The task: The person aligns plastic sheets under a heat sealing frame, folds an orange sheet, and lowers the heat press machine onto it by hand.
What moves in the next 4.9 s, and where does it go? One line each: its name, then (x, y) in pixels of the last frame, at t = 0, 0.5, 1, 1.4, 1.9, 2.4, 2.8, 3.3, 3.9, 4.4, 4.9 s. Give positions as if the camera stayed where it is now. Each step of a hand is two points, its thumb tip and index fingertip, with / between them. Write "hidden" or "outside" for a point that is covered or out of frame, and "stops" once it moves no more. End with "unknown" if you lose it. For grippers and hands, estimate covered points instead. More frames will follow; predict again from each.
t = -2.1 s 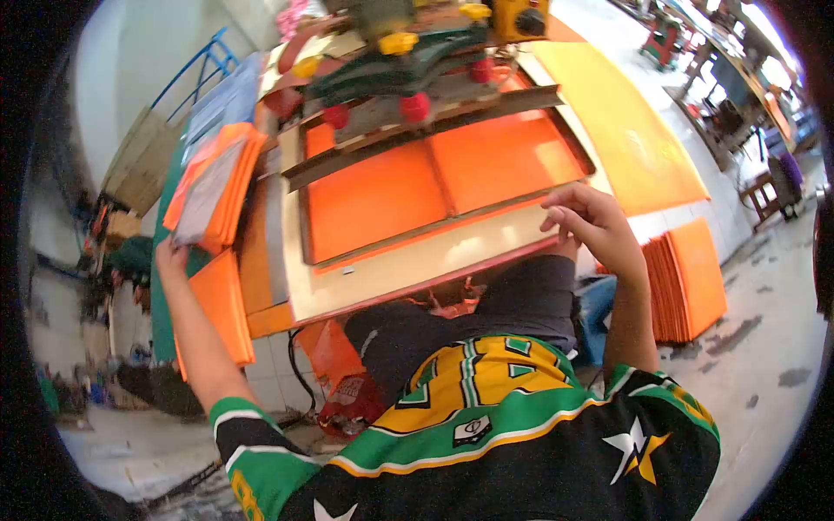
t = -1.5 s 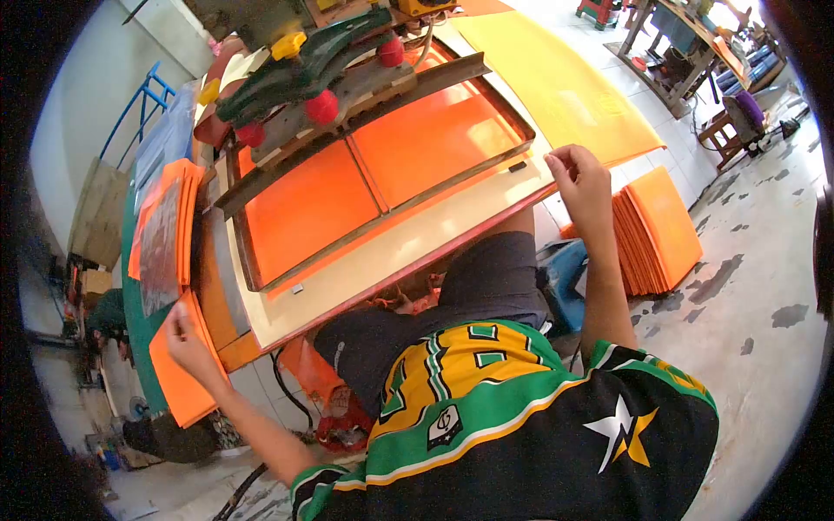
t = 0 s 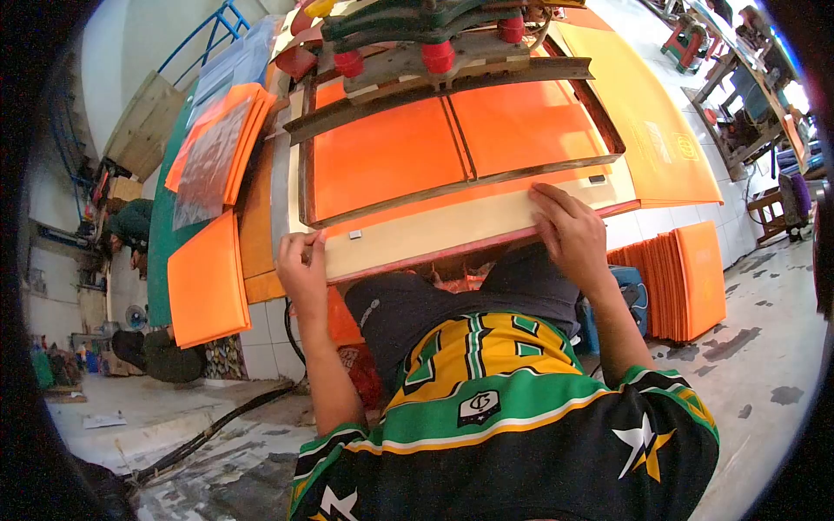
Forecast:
orange plastic sheet: (459, 141) (459, 141) (459, 141) (459, 141) (459, 141) (459, 141) (437, 148) (320, 247) (157, 312) (194, 307) (206, 296)
left hand: (321, 234)/(316, 239) (312, 251)/(310, 246) (313, 247)/(309, 243) (312, 240)/(309, 237) (315, 238)/(309, 234) (316, 237)/(311, 234) (290, 241)/(288, 237) (174, 321)/(175, 315) (85, 334)/(92, 329) (139, 350)/(146, 347) (155, 354)/(162, 352)
right hand: (540, 216)/(538, 194) (544, 217)/(543, 199) (619, 185)/(623, 183) (619, 178)/(621, 173) (614, 172)/(617, 171) (619, 169)/(620, 167) stops

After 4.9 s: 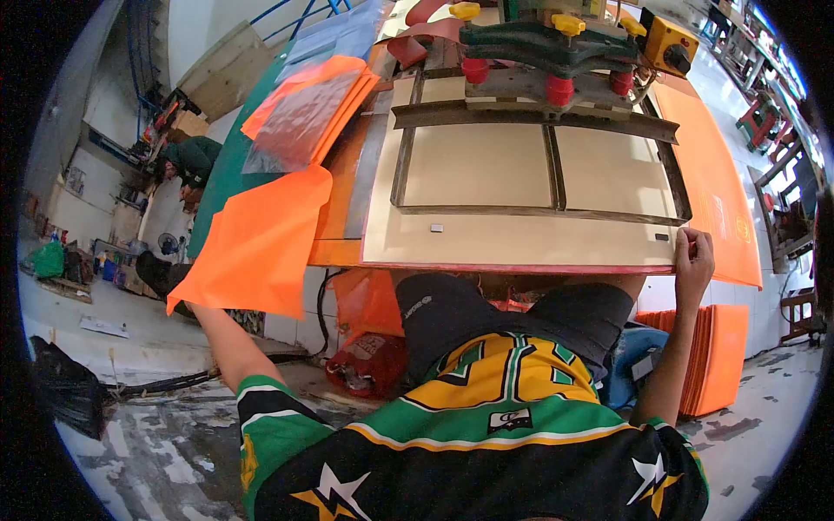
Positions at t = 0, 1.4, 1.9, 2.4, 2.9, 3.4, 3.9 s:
orange plastic sheet: (254, 245) (273, 226) stops
clear plastic sheet: hidden (298, 123) (298, 120) (297, 118) (299, 116) (299, 115) (261, 95)
left hand: (183, 283)/(191, 284) (303, 165)/(284, 146) (315, 169)/(306, 144) (300, 153)/(306, 143) (294, 147)/(299, 150) (283, 137)/(289, 147) (219, 100)/(220, 108)

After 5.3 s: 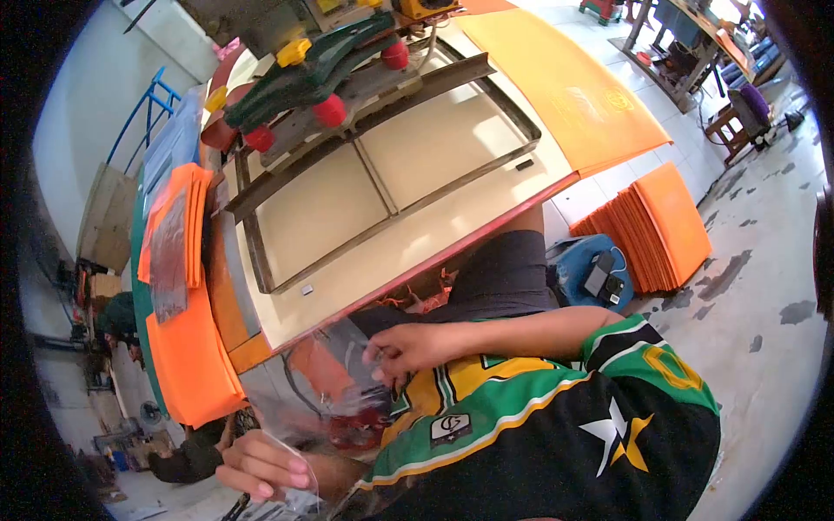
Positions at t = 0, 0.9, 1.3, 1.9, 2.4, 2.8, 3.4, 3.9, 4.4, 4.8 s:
clear plastic sheet: (313, 410) (615, 200) (590, 167) (557, 174) (541, 213) (520, 194) (504, 186) (511, 176) (506, 175) (485, 167)
left hand: (267, 496)/(265, 482) (557, 264)/(560, 257) (551, 248)/(552, 238) (531, 287)/(534, 279) (528, 334)/(532, 319) (517, 331)/(525, 312) (517, 319)/(520, 307) (507, 308)/(511, 298) (503, 301)/(504, 297) (483, 299)/(488, 293)
right hand: (378, 378)/(372, 370) (668, 130)/(659, 133) (637, 107)/(630, 113) (591, 80)/(592, 85) (573, 105)/(561, 95) (550, 79)/(548, 66) (495, 81)/(482, 72) (547, 56)/(544, 49) (521, 54)/(519, 50) (460, 39)/(463, 32)

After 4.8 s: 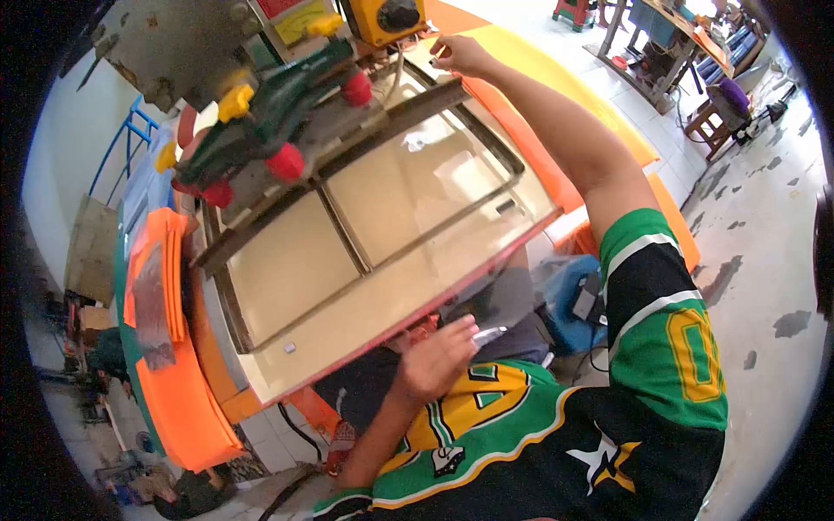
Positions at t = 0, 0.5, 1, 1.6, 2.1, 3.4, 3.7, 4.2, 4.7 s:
clear plastic sheet: (463, 208) (455, 201) (433, 210) (416, 202) (416, 198) (418, 202) (421, 203) (419, 220) (430, 262)
left hand: (468, 349)/(472, 345) (460, 352)/(458, 341) (457, 347)/(455, 338) (465, 316)/(453, 278) (469, 305)/(435, 260) (468, 310)/(436, 267) (459, 304)/(433, 269) (436, 311)/(435, 292) (443, 346)/(437, 337)
right hand: (431, 65)/(435, 56) (418, 57)/(421, 46) (532, 139)/(528, 136) (456, 99)/(440, 92) (438, 94)/(422, 82) (461, 106)/(449, 94) (473, 110)/(461, 97) (526, 225)/(529, 217) (491, 331)/(472, 324)

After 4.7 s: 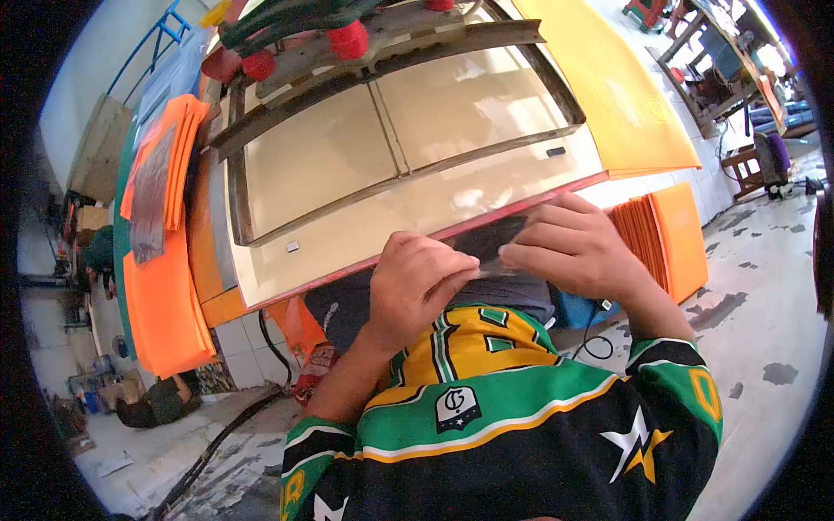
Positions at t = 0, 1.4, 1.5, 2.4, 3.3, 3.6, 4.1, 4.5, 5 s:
clear plastic sheet: (482, 176) (722, 86) (685, 115) (496, 121) (482, 127) (478, 126) (480, 120) (479, 120) (474, 115)
left hand: (472, 272)/(470, 259) (275, 333)/(267, 319) (285, 339)/(270, 319) (312, 335)/(298, 309) (361, 334)/(351, 298) (398, 326)/(399, 289) (489, 250)/(486, 206) (503, 254)/(493, 193) (504, 255)/(488, 187)
right hand: (528, 267)/(512, 253) (757, 67)/(761, 57) (700, 72)/(700, 61) (574, 121)/(567, 90) (569, 123)/(567, 92) (571, 119)/(567, 90) (588, 126)/(584, 109) stops

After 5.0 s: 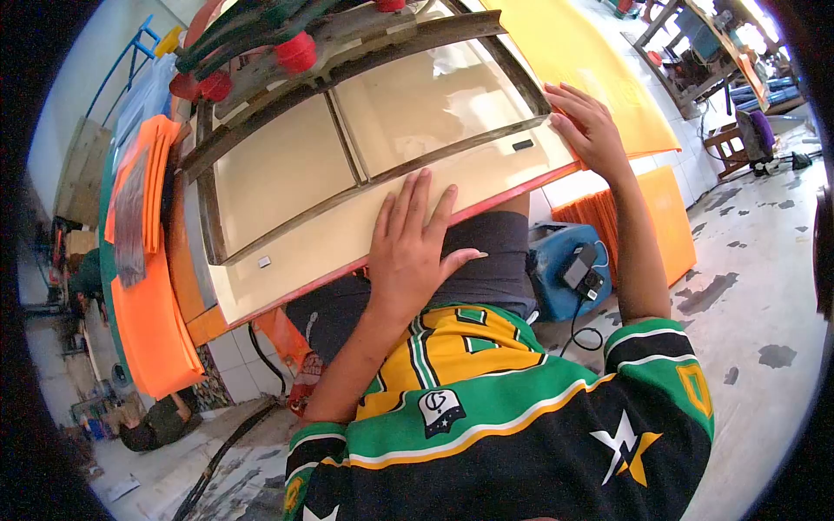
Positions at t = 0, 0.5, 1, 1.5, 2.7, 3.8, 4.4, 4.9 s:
left hand: (475, 256)/(452, 187) (475, 254)/(450, 191) (469, 251)/(455, 203) (474, 246)/(451, 188) (475, 251)/(449, 187) (477, 249)/(451, 194) stops
right hand: (555, 116)/(546, 94) (557, 116)/(549, 95) (560, 113)/(554, 95) (560, 115)/(553, 103) (557, 121)/(544, 104) (554, 117)/(543, 97) (559, 106)/(554, 89) outside

